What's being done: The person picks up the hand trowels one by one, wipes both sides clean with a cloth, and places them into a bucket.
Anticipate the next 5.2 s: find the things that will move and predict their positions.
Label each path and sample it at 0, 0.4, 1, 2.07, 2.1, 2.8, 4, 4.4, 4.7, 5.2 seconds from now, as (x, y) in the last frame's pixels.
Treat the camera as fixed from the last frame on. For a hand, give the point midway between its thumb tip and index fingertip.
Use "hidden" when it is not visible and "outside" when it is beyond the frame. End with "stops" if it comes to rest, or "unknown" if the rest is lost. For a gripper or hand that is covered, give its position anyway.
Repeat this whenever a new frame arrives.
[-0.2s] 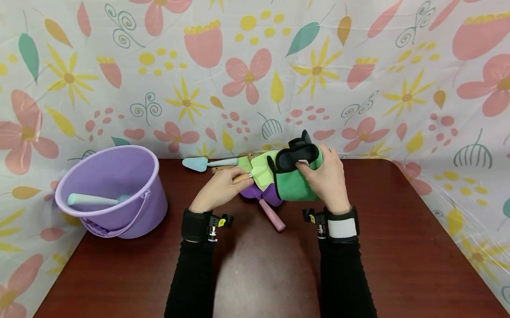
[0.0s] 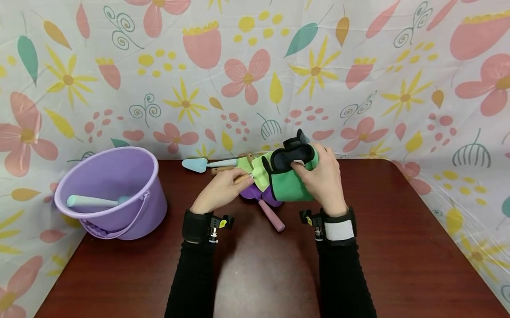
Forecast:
green and black cloth mitt: (292, 170) (275, 176) (274, 180) (290, 171) (289, 171) (269, 178) (315, 165) (290, 178) (285, 182) (296, 175)
light green trowel with wooden handle: (256, 175) hidden hidden (258, 176) (258, 176) hidden (258, 170) (266, 167) stops
left hand: (255, 184) (263, 183) (267, 185) (263, 184) (263, 184) (250, 186) (261, 179) (271, 175) (272, 177) (270, 180)
right hand: (306, 156) (287, 159) (283, 164) (306, 156) (304, 156) (279, 162) (334, 150) (305, 151) (297, 153) (307, 150)

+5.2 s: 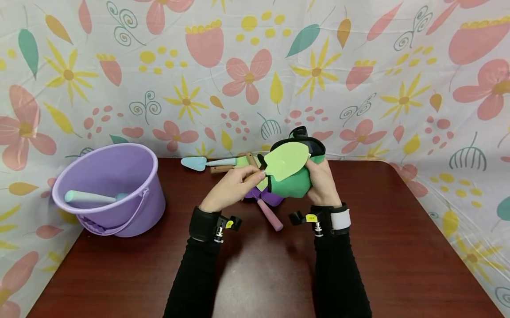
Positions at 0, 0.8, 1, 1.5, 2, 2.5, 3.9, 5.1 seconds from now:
green and black cloth mitt: (296, 175) (314, 162) (317, 161) (306, 166) (295, 181) (296, 182) (315, 163) (306, 167)
light green trowel with wooden handle: (268, 170) (260, 168) (257, 166) (258, 165) (267, 172) (267, 175) (258, 169) (259, 169)
left hand: (270, 179) (258, 179) (257, 178) (260, 174) (267, 180) (267, 183) (256, 179) (261, 176)
right hand: (308, 150) (327, 146) (331, 145) (315, 148) (305, 154) (306, 154) (325, 144) (313, 148)

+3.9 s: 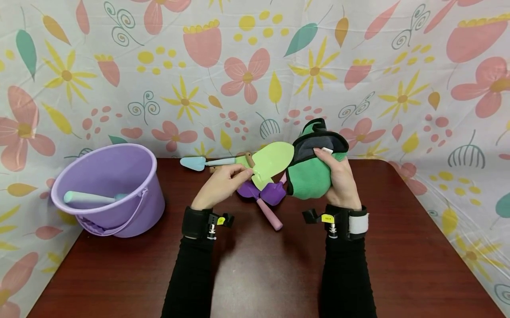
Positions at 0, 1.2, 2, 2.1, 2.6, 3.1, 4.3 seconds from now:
green and black cloth mitt: (313, 162) (305, 166) (314, 164) (314, 164) (324, 181) (329, 185) (331, 210)
light green trowel with wooden handle: (257, 169) (257, 168) (253, 170) (253, 171) (228, 179) (176, 159) (114, 176)
left hand: (255, 179) (260, 175) (255, 178) (256, 178) (231, 184) (177, 164) (111, 182)
right hand: (323, 143) (312, 147) (326, 143) (326, 144) (330, 160) (337, 164) (337, 192)

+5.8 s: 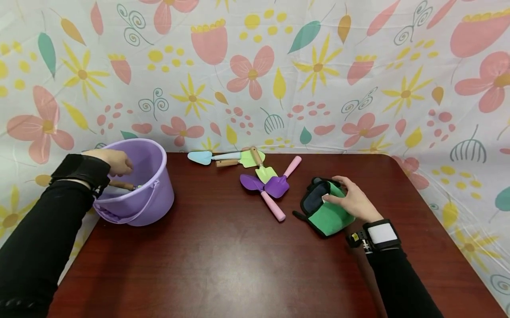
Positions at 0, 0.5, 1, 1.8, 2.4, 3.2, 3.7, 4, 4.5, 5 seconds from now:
green and black cloth mitt: (324, 207) (324, 207) (324, 207) (324, 207) (324, 207) (317, 210) (317, 212) (318, 212) (311, 204) (304, 195)
pointed purple trowel with pink handle: (263, 193) (263, 193) (263, 193) (263, 193) (263, 193) (261, 189) (258, 190) (246, 186) (237, 184) (238, 182)
right hand: (337, 187) (339, 192) (341, 198) (340, 197) (332, 195) (322, 197) (322, 198) (323, 196) (318, 187) (314, 180)

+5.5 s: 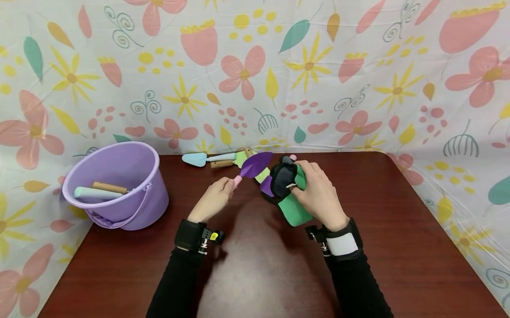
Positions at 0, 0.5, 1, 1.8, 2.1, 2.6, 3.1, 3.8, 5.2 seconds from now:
green and black cloth mitt: (290, 191) (277, 174) (270, 166) (280, 165) (285, 162) (297, 159) (284, 161) (269, 165) (292, 160)
pointed purple trowel with pink handle: (240, 178) (258, 170) (252, 165) (254, 168) (251, 168) (249, 168) (249, 164) (244, 167) (252, 163)
left hand: (242, 186) (260, 180) (258, 177) (258, 180) (255, 180) (253, 178) (252, 176) stops
right hand: (300, 175) (288, 160) (279, 153) (292, 149) (298, 148) (311, 145) (296, 146) (280, 151) (308, 145)

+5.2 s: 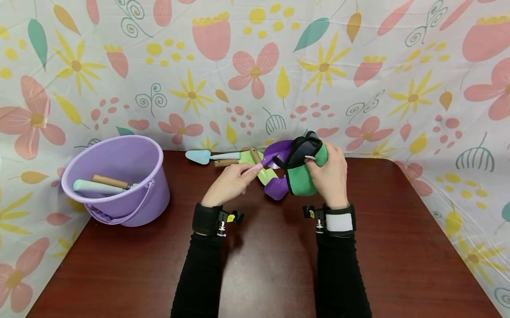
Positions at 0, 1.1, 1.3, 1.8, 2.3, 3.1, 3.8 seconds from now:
green and black cloth mitt: (303, 164) (276, 177) (283, 173) (306, 166) (334, 164) (300, 173) (295, 173)
pointed purple trowel with pink handle: (261, 165) (259, 161) (262, 161) (264, 166) (260, 164) (269, 163) (271, 168)
left hand: (261, 175) (263, 170) (266, 172) (264, 177) (264, 175) (273, 174) (274, 179)
right hand: (320, 150) (285, 160) (293, 158) (321, 151) (354, 150) (310, 151) (307, 143)

